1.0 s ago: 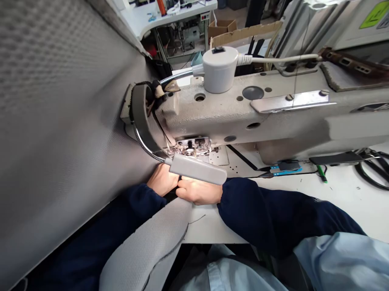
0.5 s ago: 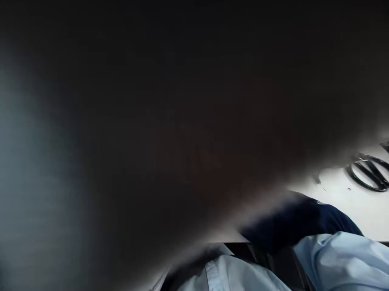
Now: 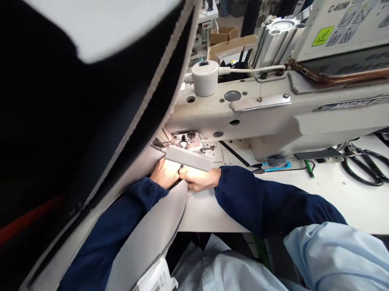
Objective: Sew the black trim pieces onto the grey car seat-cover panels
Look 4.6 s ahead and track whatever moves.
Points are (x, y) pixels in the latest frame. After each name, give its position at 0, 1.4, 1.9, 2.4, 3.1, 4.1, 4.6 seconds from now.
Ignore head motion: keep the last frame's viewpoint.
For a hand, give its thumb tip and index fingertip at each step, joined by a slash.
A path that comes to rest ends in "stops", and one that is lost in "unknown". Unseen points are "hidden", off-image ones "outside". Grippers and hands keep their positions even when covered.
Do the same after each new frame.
grey and black car seat cover: (85, 129) (92, 148) (89, 161) (98, 160) (98, 154) (92, 167) (94, 163)
left hand: (177, 166)/(181, 164) (120, 207)/(132, 214) (139, 221)/(151, 223) (142, 210)/(153, 214) (135, 184)/(147, 188) (179, 176)/(182, 171) (179, 170)/(182, 168)
right hand: (188, 185)/(186, 186) (196, 206)/(197, 209) (195, 200)/(192, 203) (200, 216)/(190, 208) (180, 203)/(172, 195) (178, 207)/(175, 197) (180, 206)/(180, 198)

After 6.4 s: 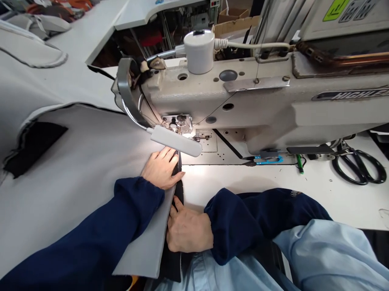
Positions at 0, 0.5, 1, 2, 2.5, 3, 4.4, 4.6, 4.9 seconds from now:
grey and black car seat cover: (73, 158) (70, 156) (71, 160) (98, 143) (105, 140) (112, 138) (77, 137) (78, 135) (78, 135)
left hand: (183, 171)/(177, 159) (183, 169)/(176, 155) (166, 190)/(172, 166) unknown
right hand: (168, 230)/(170, 220) (171, 224)/(172, 212) (169, 225)/(161, 206) (158, 204)/(155, 193) unknown

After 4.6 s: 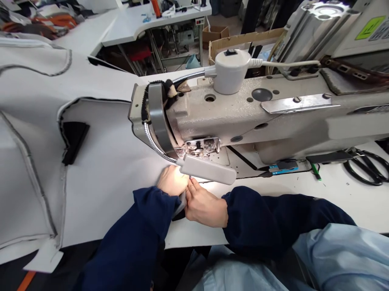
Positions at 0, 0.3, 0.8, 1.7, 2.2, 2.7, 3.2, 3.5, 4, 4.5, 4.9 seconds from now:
grey and black car seat cover: (76, 166) (78, 167) (96, 161) (76, 154) (76, 141) (77, 136) (66, 151) (67, 148) (44, 223) outside outside
left hand: (183, 173)/(186, 173) (180, 200)/(187, 184) (162, 206)/(187, 199) (169, 188)/(183, 187) (171, 171)/(183, 169) (171, 158)/(173, 159) (171, 164)/(182, 159) (96, 168)/(113, 155) (95, 237)/(115, 219) outside outside
right hand: (186, 200)/(181, 190) (176, 242)/(169, 227) (170, 249)/(167, 224) (159, 233)/(167, 198) (163, 203)/(167, 178) (163, 194)/(167, 172) (162, 195)/(162, 175) (163, 191)/(164, 181) (154, 211)/(140, 202) (69, 270)/(66, 252) (110, 230)/(85, 236)

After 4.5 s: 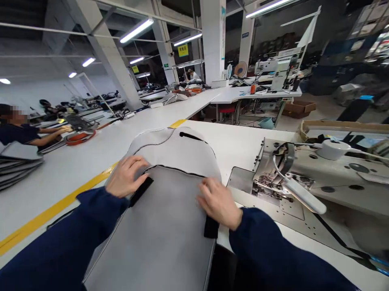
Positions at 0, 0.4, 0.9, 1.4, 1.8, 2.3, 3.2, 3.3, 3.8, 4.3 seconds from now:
grey and black car seat cover: (164, 210) (154, 213) (155, 213) (158, 218) (146, 234) (161, 242) (161, 228) (161, 227) (158, 222) (159, 227)
left hand: (147, 172)/(146, 167) (149, 177)/(155, 178) (149, 177)/(143, 170) (145, 163)/(142, 180) (128, 187)/(125, 187) (134, 188)/(137, 195) (152, 187)/(152, 186) (152, 187)/(152, 186) (163, 205)/(164, 207) (170, 195)/(166, 201)
right hand: (196, 199)/(196, 191) (207, 197)/(197, 192) (212, 216)/(199, 205) (221, 196)/(221, 195) (209, 237)/(226, 254) (161, 226)/(155, 212) (171, 219)/(163, 217) (171, 220)/(164, 216) (167, 222)/(176, 215) (165, 217)/(172, 222)

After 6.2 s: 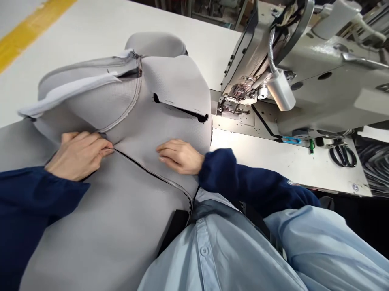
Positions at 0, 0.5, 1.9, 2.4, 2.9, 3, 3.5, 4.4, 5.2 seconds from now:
grey and black car seat cover: (119, 162) (114, 163) hidden (125, 146) (115, 159) (111, 160) (116, 161) (114, 158) (115, 162)
black-handled scissors: hidden hidden (356, 148) (347, 160) (272, 176) (246, 182) (211, 168) (208, 164) (200, 161)
right hand: (161, 160)/(160, 161) (184, 200)/(187, 204) (310, 153)/(309, 149) (341, 161)/(342, 160) unknown

